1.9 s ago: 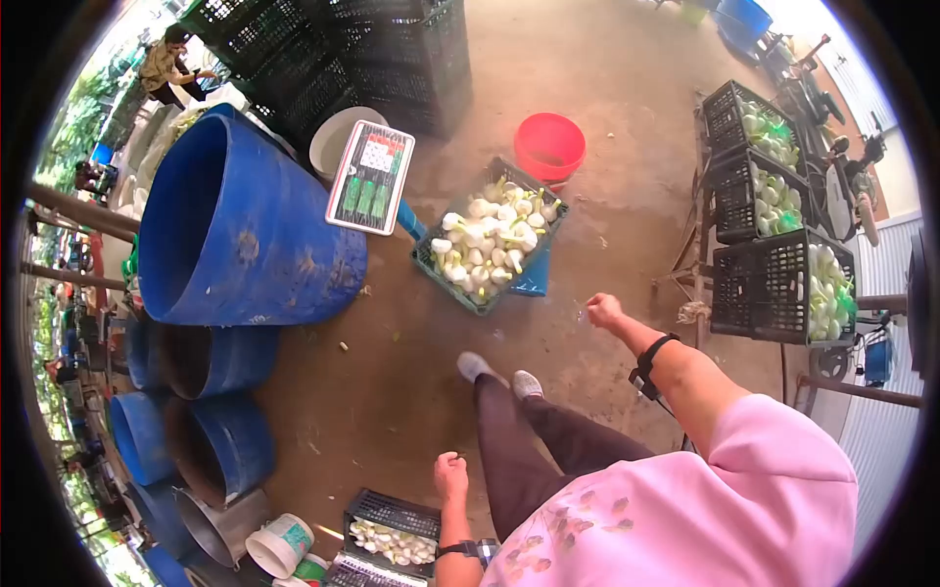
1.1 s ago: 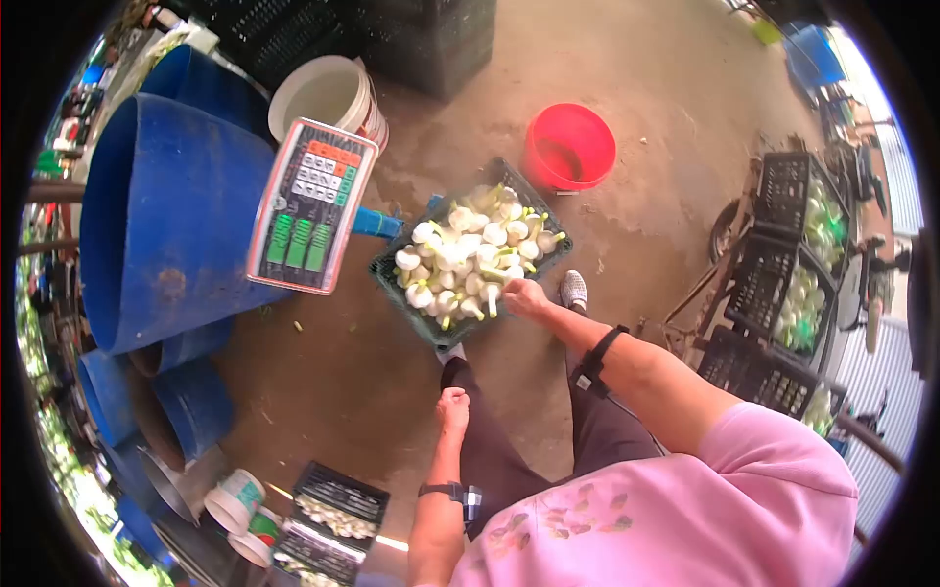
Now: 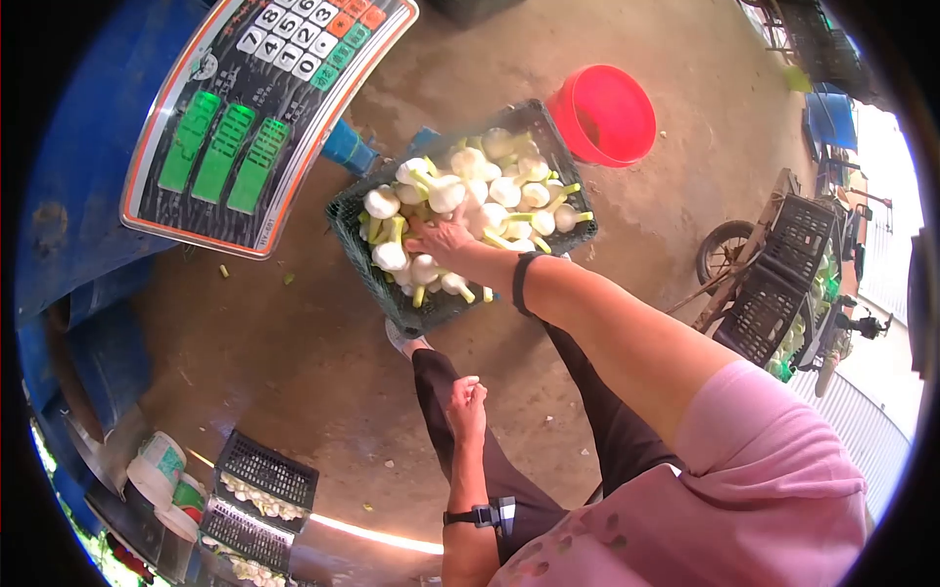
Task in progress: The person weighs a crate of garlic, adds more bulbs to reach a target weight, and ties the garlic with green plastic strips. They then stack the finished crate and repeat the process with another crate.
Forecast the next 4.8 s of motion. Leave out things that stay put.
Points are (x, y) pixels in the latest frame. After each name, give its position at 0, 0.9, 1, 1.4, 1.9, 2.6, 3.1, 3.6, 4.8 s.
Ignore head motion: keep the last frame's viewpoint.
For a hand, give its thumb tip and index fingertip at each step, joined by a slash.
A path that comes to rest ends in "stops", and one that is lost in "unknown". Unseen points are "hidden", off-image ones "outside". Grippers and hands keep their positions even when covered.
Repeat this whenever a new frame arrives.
pair of garlic bulbs: hidden hidden hidden (426, 238) (503, 342) hidden hidden hidden hidden
left hand: (479, 390)/(475, 383) (488, 385)/(484, 383) (489, 385)/(483, 382) (480, 387)/(478, 387) (462, 398)/(458, 393) (406, 465)/(414, 467) (416, 453)/(398, 447) (467, 437)/(426, 435) (455, 447)/(429, 449)
right hand: (430, 250)/(417, 243) (437, 246)/(410, 235) (440, 239)/(415, 237) (424, 242)/(412, 238) (495, 345)/(460, 301) unknown

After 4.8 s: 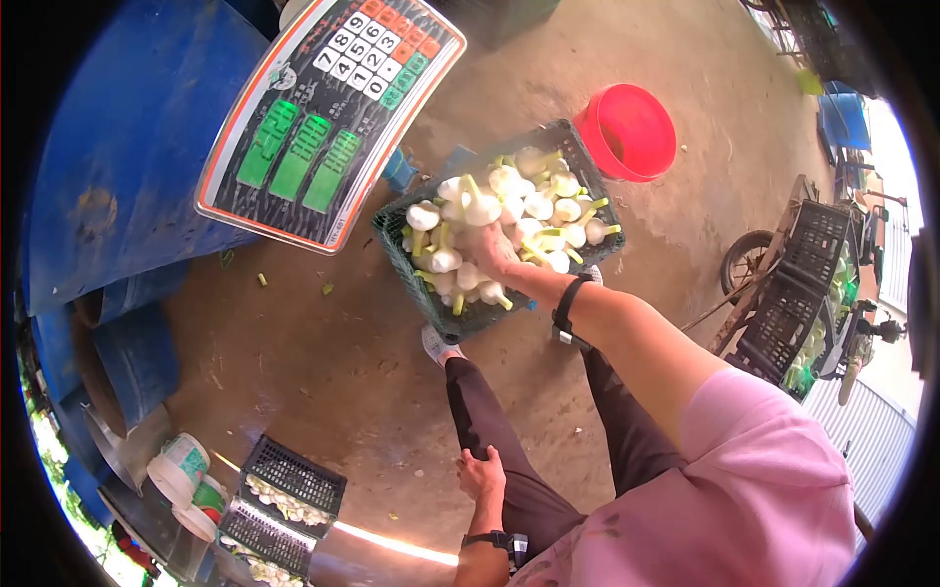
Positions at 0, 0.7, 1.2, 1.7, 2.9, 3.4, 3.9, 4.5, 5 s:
handful of garlic bulbs: hidden hidden hidden hidden (437, 227) (416, 260) (419, 268) (504, 293) (463, 359)
right hand: (469, 254)/(465, 246) (458, 244)/(470, 229) (458, 266)/(462, 263) (466, 271)/(474, 260) (432, 207)/(452, 201) (398, 262)/(411, 228) (399, 265)/(400, 243) (518, 267)/(483, 277) (473, 327)/(416, 342)

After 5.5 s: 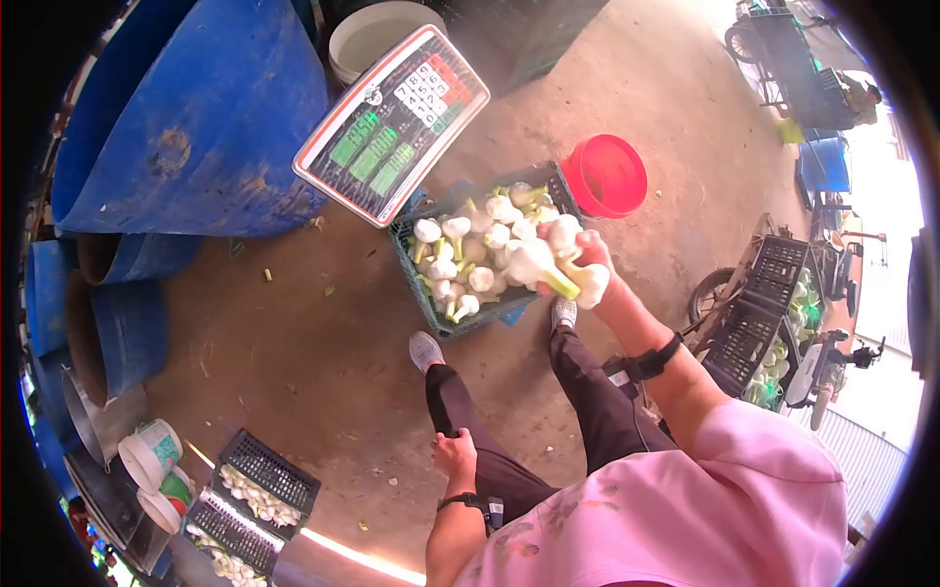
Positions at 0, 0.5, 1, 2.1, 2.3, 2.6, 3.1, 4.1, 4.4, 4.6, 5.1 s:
handful of garlic bulbs: (560, 263) (548, 203) (553, 255) (458, 318) (211, 110) (103, 69) hidden hidden hidden hidden hidden
left hand: (461, 432)/(444, 439) (455, 427)/(440, 434) (462, 424)/(445, 433) (461, 426)/(443, 434) (453, 418)/(437, 425) (454, 429)/(438, 435) (470, 436)/(448, 441) (477, 429)/(454, 433) (483, 423)/(460, 428) (489, 420)/(465, 425) (570, 351)/(561, 339)
right hand: (585, 233)/(545, 231) (573, 181)/(532, 191) (547, 265)/(536, 230) (448, 286)/(424, 294) (190, 65)/(186, 45) outside (451, 306)/(459, 279) (509, 245)/(506, 223) (515, 280)/(514, 249) (545, 251)/(542, 237) (589, 203)/(586, 201)

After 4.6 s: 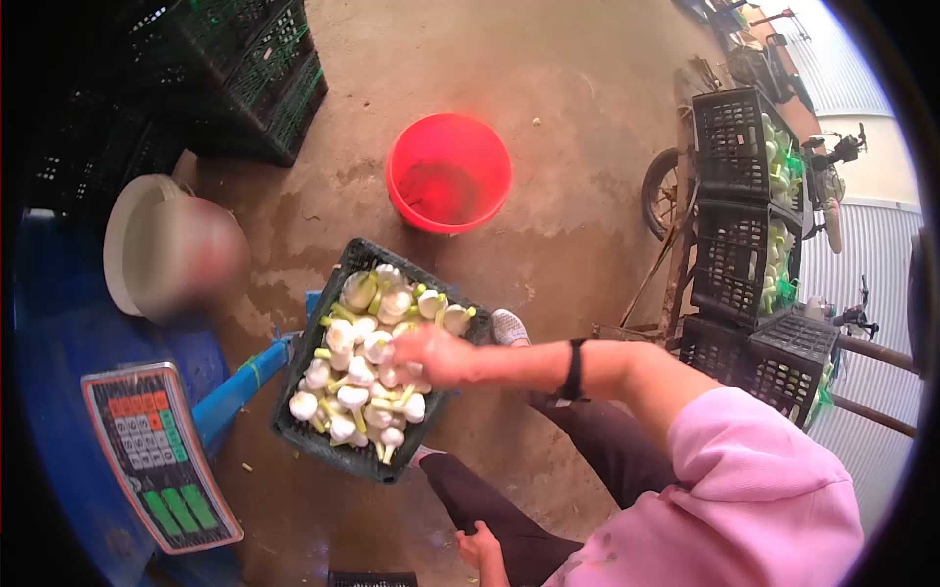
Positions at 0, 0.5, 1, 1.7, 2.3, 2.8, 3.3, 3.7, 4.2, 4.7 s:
bundle of green plastic strips: hidden hidden (430, 182) (478, 207) (516, 212) (454, 117) hidden hidden hidden hidden
single green plastic strip: hidden hidden hidden hidden (428, 238) (393, 486) (519, 460) (445, 214) (383, 268) (431, 416)
left hand: (478, 524)/(461, 536) (517, 424)/(502, 414) (496, 417)/(481, 410) (376, 227)/(388, 214) (456, 278)/(458, 267) (416, 499)/(417, 499) (483, 478)/(486, 474) (361, 483)/(337, 489) (344, 466)/(321, 472) (440, 496)/(411, 485)
right hand: (405, 378)/(391, 365) (453, 209)/(451, 206) (442, 192)/(440, 192) (476, 193)/(481, 196) (491, 201)/(489, 202) (461, 92)/(458, 96) (488, 457)/(437, 427) (472, 288)/(457, 250) (403, 319)/(407, 299) (441, 436)/(439, 431)

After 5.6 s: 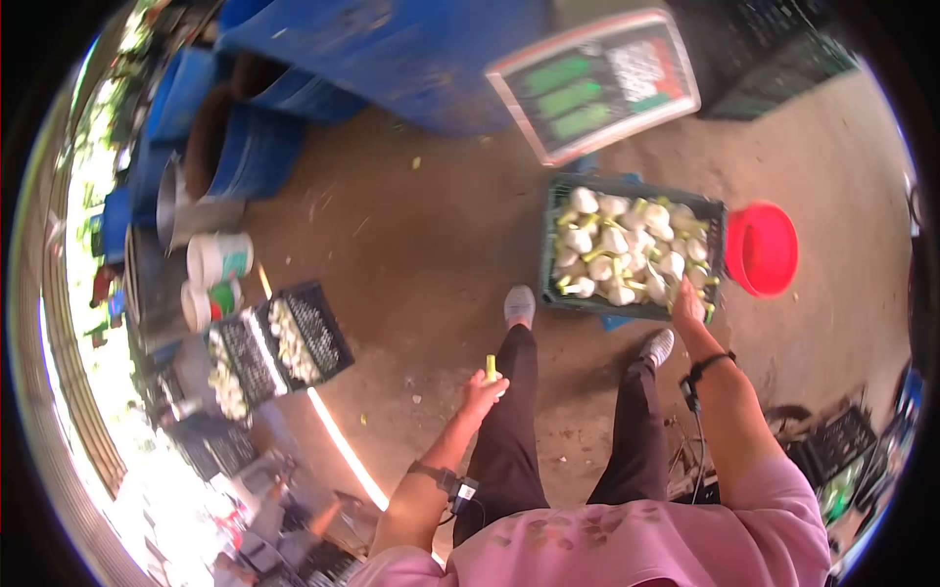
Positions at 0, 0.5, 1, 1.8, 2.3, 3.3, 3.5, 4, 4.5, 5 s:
dark plastic crate of garlic: (633, 248) (633, 248) (633, 248) (655, 311) (751, 402) (837, 524) stops
single green plastic strip: hidden hidden hidden (746, 331) (775, 433) (777, 581) (775, 578) outside outside (800, 585)
left hand: (506, 381)/(499, 379) (298, 412)/(300, 410) (450, 339)/(445, 330) (594, 262)/(584, 265) unknown
right hand: (674, 286)/(678, 274) (626, 307)/(628, 312) (687, 331)/(684, 309) (733, 337)/(734, 335) unknown

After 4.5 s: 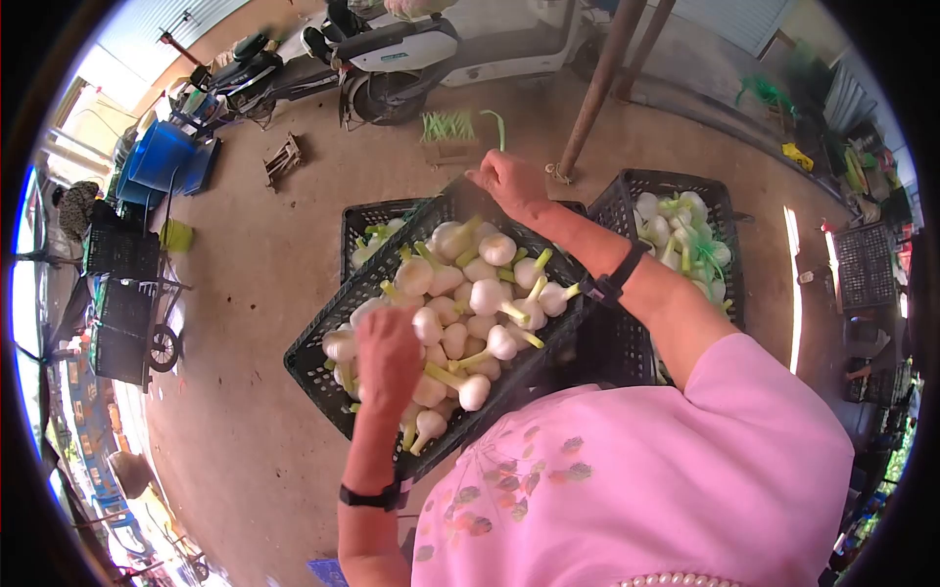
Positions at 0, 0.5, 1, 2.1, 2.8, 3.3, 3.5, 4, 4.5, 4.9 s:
single green plastic strip: (498, 129) (508, 211) (512, 210) (427, 228) (557, 207) (611, 160) hidden hidden hidden hidden
left hand: (402, 333)/(402, 315) (458, 308)/(453, 305) (462, 315)/(457, 306) (379, 387)/(356, 371) (485, 341)/(499, 312) (324, 410)/(296, 402) (298, 401)/(318, 396) (292, 356)/(319, 366) (292, 339)/(307, 350) (373, 389)/(349, 380)
right hand: (471, 175)/(489, 177) (484, 289)/(479, 272) (491, 297)/(478, 271) (460, 305)/(442, 280) (532, 255)/(524, 246) (591, 205)/(572, 187) (528, 176)/(528, 193) (451, 153)/(478, 168) (438, 164)/(443, 202) (452, 143)/(474, 160)

